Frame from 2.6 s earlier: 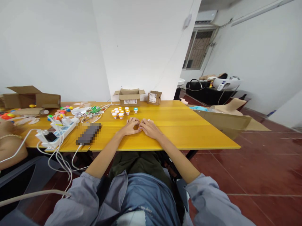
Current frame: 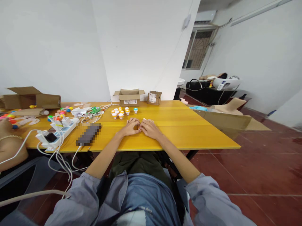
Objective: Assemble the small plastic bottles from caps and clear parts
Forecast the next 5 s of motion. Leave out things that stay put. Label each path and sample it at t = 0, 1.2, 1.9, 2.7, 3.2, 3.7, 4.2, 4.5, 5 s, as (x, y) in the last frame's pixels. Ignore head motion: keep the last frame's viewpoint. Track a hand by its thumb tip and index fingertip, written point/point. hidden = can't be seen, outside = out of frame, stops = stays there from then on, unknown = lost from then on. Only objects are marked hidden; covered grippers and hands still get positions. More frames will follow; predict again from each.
left hand: (141, 131)/(139, 129) (141, 131)/(140, 129) (141, 130)/(140, 128) (140, 129)/(140, 126) (140, 128)/(140, 125) (140, 130)/(140, 127) (141, 129)/(140, 128) (141, 130)/(141, 128) (135, 126)/(138, 122)
right hand: (139, 128)/(139, 129) (139, 128)/(139, 130) (140, 125)/(140, 128) (145, 120)/(144, 122) (143, 122)/(142, 124) (149, 119)/(148, 121) (150, 119)/(150, 121) (150, 120)/(149, 120) (150, 120)/(149, 118)

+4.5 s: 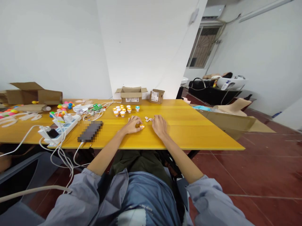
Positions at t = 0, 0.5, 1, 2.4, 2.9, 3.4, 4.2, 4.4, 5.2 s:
small white plastic bottle body: hidden (138, 121) (140, 119) (142, 121) (142, 122) (142, 123) (143, 124) stops
left hand: (142, 128)/(142, 127) (136, 124)/(140, 121) (140, 118)/(139, 122) (145, 122)/(141, 124) (143, 120)/(141, 124) (143, 121)/(142, 123) (144, 123)/(141, 125) (144, 124)/(142, 126) (145, 126)/(142, 128)
right hand: (151, 119)/(151, 118) (152, 119)/(151, 117) (151, 119)/(149, 117) (143, 123)/(140, 123) (144, 122)/(141, 123) stops

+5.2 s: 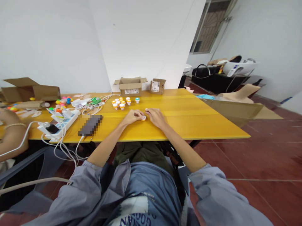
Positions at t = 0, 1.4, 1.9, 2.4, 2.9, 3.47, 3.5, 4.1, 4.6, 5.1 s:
right hand: (145, 112)/(142, 114) (149, 114)/(146, 114) (152, 113)/(147, 113) (148, 114)/(146, 111) (145, 116)/(142, 114) (146, 115)/(144, 116) (146, 115)/(143, 116) (151, 115)/(144, 114) (145, 116)/(143, 116) (145, 116)/(144, 117)

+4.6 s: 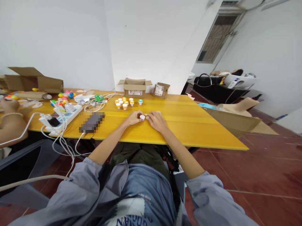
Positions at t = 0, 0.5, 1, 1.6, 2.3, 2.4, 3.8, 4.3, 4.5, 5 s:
left hand: (143, 120)/(143, 118) (144, 121)/(144, 118) (144, 121)/(144, 118) (143, 121)/(144, 117) (145, 122)/(145, 118) (145, 122)/(145, 119) (148, 119)/(149, 117) (148, 117)/(149, 117) (149, 117)/(149, 117) (151, 115)/(151, 115)
right hand: (146, 117)/(145, 118) (146, 118)/(145, 119) (148, 117)/(146, 118) (151, 118)/(147, 118) (152, 114)/(147, 112) (151, 114)/(146, 113) (151, 115)/(151, 115) (150, 115)/(150, 116) stops

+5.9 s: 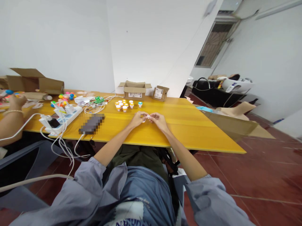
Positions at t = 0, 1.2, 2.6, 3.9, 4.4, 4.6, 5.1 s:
small white patterned piece: (148, 117) (148, 116) (149, 109) (149, 110) (147, 111) (145, 112) (143, 113)
left hand: (148, 117)/(150, 117) (148, 117)/(150, 117) (186, 161)/(193, 151) (145, 116)/(144, 118) (144, 114)/(142, 116) (142, 111)/(140, 114) (143, 113)/(141, 114)
right hand: (147, 117)/(149, 118) (147, 116)/(149, 117) (146, 108)/(147, 109) (147, 109)/(147, 110) (146, 111)/(145, 112) (144, 111)/(144, 113) (141, 114)/(141, 113)

